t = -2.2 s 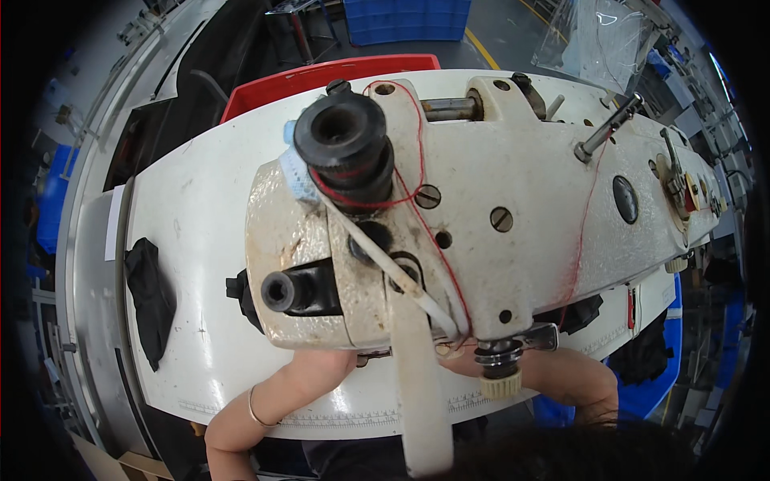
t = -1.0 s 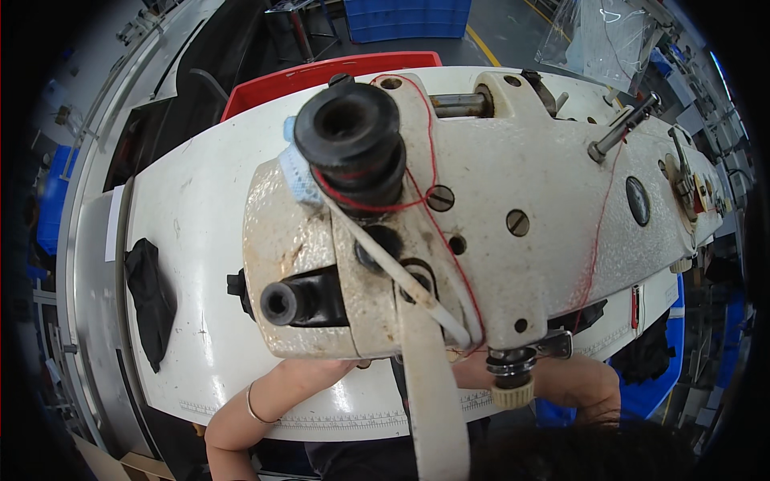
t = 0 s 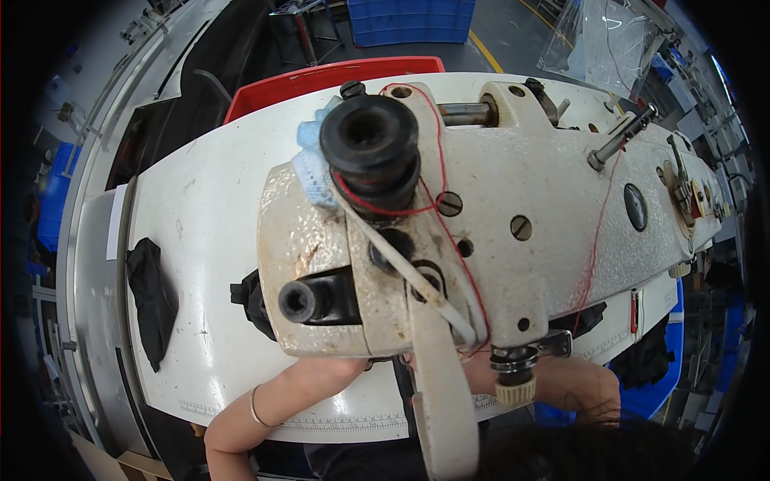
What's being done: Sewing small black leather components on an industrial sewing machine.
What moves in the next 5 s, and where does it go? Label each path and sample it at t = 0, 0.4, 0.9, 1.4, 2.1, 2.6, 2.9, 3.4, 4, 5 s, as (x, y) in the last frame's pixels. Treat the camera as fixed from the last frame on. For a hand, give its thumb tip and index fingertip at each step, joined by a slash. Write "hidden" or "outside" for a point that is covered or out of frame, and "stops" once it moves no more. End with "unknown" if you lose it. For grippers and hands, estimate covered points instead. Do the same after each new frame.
black fabric pouch with white label: (253, 301) (268, 314) (261, 288) (262, 285) (280, 301) (257, 316) (269, 355) (246, 329) (344, 360) (322, 344)
black binding strip: (404, 391) (405, 390) (406, 384) (411, 384) (407, 397) hidden hidden hidden (404, 376) (409, 368)
left hand: (362, 351)/(382, 332) (366, 359)/(383, 339) (364, 335)/(381, 312) (370, 332)/(387, 309) (360, 338)/(361, 328) (367, 368)/(376, 349) (355, 377)/(370, 362) (380, 372)/(390, 346) (371, 455)/(369, 448) (328, 419)/(353, 402)
right hand: (422, 365)/(420, 364) (428, 359)/(416, 356) (417, 362)/(402, 337) (420, 357)/(409, 339) (425, 353)/(406, 342) (438, 373)/(426, 358) (430, 379)/(434, 372) (432, 374)/(430, 365) (418, 434)/(402, 425) (437, 440)/(427, 424)

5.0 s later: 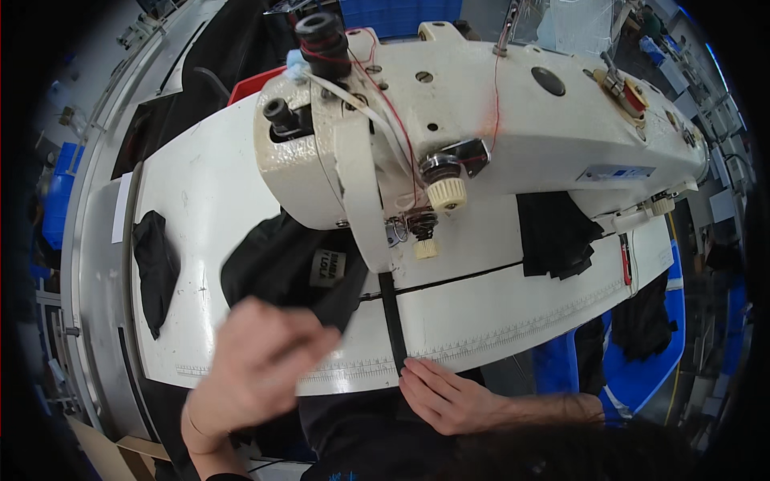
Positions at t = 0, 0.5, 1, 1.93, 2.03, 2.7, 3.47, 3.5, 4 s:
black fabric pouch with white label: (295, 277) (323, 318) (324, 321) (315, 309) (307, 309) hidden hidden hidden (257, 171)
black binding strip: (392, 322) (388, 332) (388, 332) hidden hidden (424, 360) (429, 358) stops
left hand: (302, 359)/(325, 335) (364, 398)/(379, 380) (373, 393)/(383, 375) (355, 360)/(367, 336) (355, 344)/(367, 319) (346, 311)/(359, 281) (343, 306)/(357, 283) (341, 307)/(356, 284) (348, 267)/(348, 251)
right hand: (427, 399)/(414, 381) (420, 405)/(409, 390) (421, 411)/(408, 390) (413, 370)/(399, 345) (409, 352)/(394, 328) (412, 316)/(411, 316) (406, 301)/(407, 282) (409, 315)/(407, 296) (400, 274)/(389, 265)

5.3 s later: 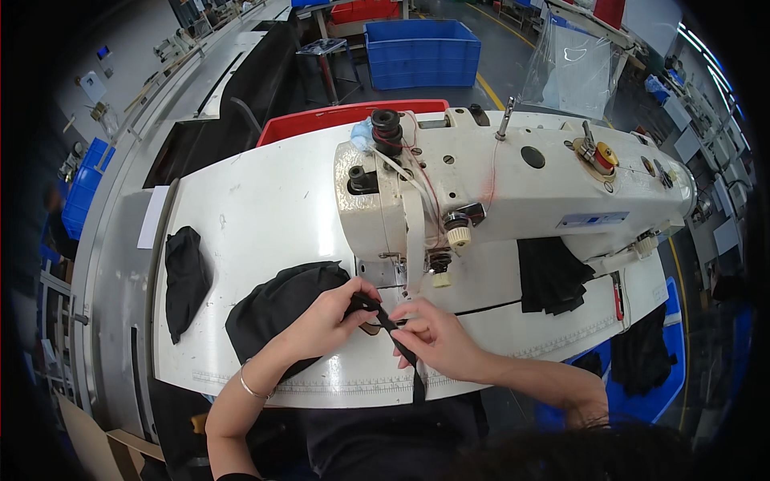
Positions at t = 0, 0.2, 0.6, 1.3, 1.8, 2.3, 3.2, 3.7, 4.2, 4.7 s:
black fabric pouch with white label: (283, 310) (280, 301) (295, 264) (286, 254) (316, 271) (295, 288) (290, 274) (303, 286) (313, 293) (307, 275)
black binding strip: (407, 355) (393, 351) (388, 347) (396, 362) (399, 368) stops
left hand: (372, 314)/(372, 300) (368, 303)/(369, 287) (399, 272)/(407, 262) (341, 294)/(351, 263) (298, 297)/(288, 257) (283, 273)/(277, 254) (348, 312)/(342, 290) (345, 317)/(341, 301) (350, 315)/(361, 299) (356, 300)/(365, 290)
right hand: (399, 338)/(390, 336) (410, 353)/(394, 344) (433, 318)/(425, 312) (422, 357)/(403, 342) (380, 372)/(368, 360) (349, 305)/(344, 289) (367, 296)/(364, 286) (378, 300)/(369, 285) (394, 309)/(387, 290) (399, 308)/(391, 293)

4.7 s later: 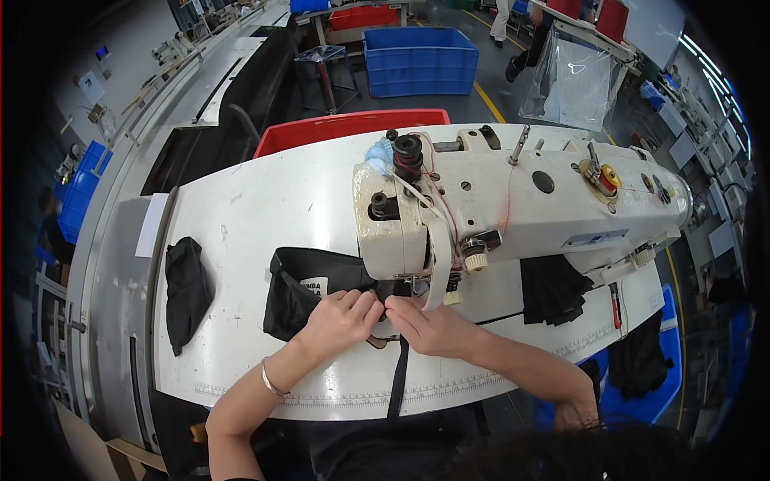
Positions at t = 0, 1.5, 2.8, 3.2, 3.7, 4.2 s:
black fabric pouch with white label: (313, 289) (280, 331) (298, 345) (299, 327) (296, 325) (305, 298)
black binding strip: (398, 379) hidden (407, 349) (406, 359) (406, 371) (399, 361)
left hand: (361, 314)/(371, 304) (360, 337)/(372, 322) (380, 334)/(385, 325) (383, 342)/(396, 321) (370, 335)/(388, 312) (378, 313)/(393, 298)
right hand: (404, 321)/(396, 307) (426, 348)/(424, 345) (429, 351)/(432, 347) (423, 348)/(412, 329) (419, 349)/(411, 333) (425, 326)/(414, 303)

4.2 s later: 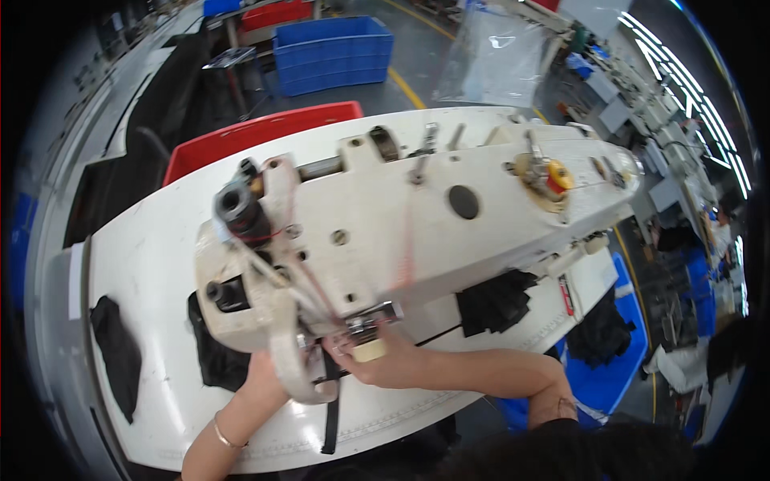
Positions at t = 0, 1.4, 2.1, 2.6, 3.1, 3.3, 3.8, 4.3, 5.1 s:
black fabric pouch with white label: (219, 355) (224, 348) (225, 346) (228, 338) (230, 353) (210, 340) (245, 409) (221, 366) (278, 378)
black binding strip: (331, 409) (335, 406) (332, 404) (328, 396) (325, 405) (343, 419) (340, 414) (337, 410) (346, 397)
left hand: (300, 352)/(310, 335) (307, 369)/(313, 351) (308, 368)/(310, 349) (298, 375)/(295, 349) (293, 360)/(298, 349) (274, 362)/(285, 350) (315, 410)/(323, 392) (303, 378)/(309, 357) (299, 425)/(301, 411)
right hand: (352, 357)/(334, 337) (360, 361)/(328, 347) (363, 368)/(353, 361) (368, 343)/(357, 334) (351, 364)/(341, 354) (369, 375)/(352, 367) (375, 399)/(373, 390) (364, 376)/(344, 363) (379, 426)/(366, 424)

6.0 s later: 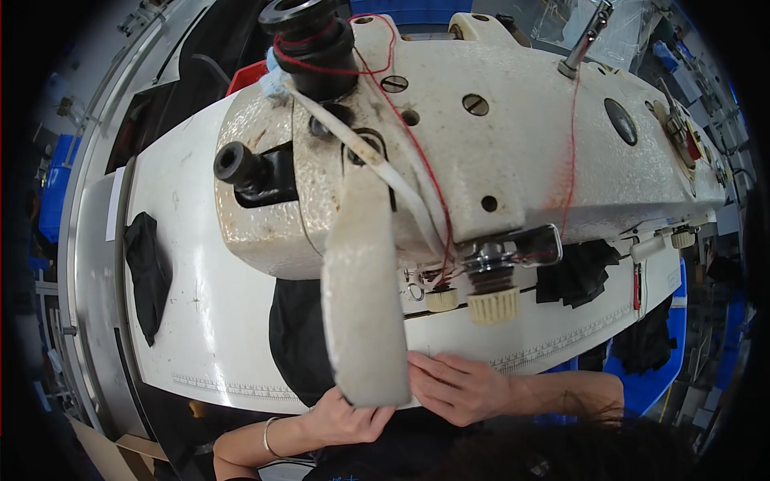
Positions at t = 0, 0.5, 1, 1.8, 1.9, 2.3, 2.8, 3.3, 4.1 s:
black fabric pouch with white label: (301, 334) (309, 329) hidden hidden hidden (291, 315) (264, 189) (278, 198) (662, 387)
left hand: (377, 399)/(390, 375) (359, 366)/(374, 346) (340, 306)/(348, 286) (366, 332)/(369, 299) (366, 330)/(370, 297) (353, 337)/(371, 316) (368, 288)/(370, 267) (352, 276)/(355, 262) (373, 376)/(376, 362)
right hand: (435, 395)/(419, 378) (428, 366)/(414, 349) (427, 320)/(426, 316) (426, 321)/(416, 308) (428, 321)/(419, 308) (430, 290)/(430, 281) (438, 312)/(441, 306) (415, 294)/(410, 274) (651, 399)/(671, 372)

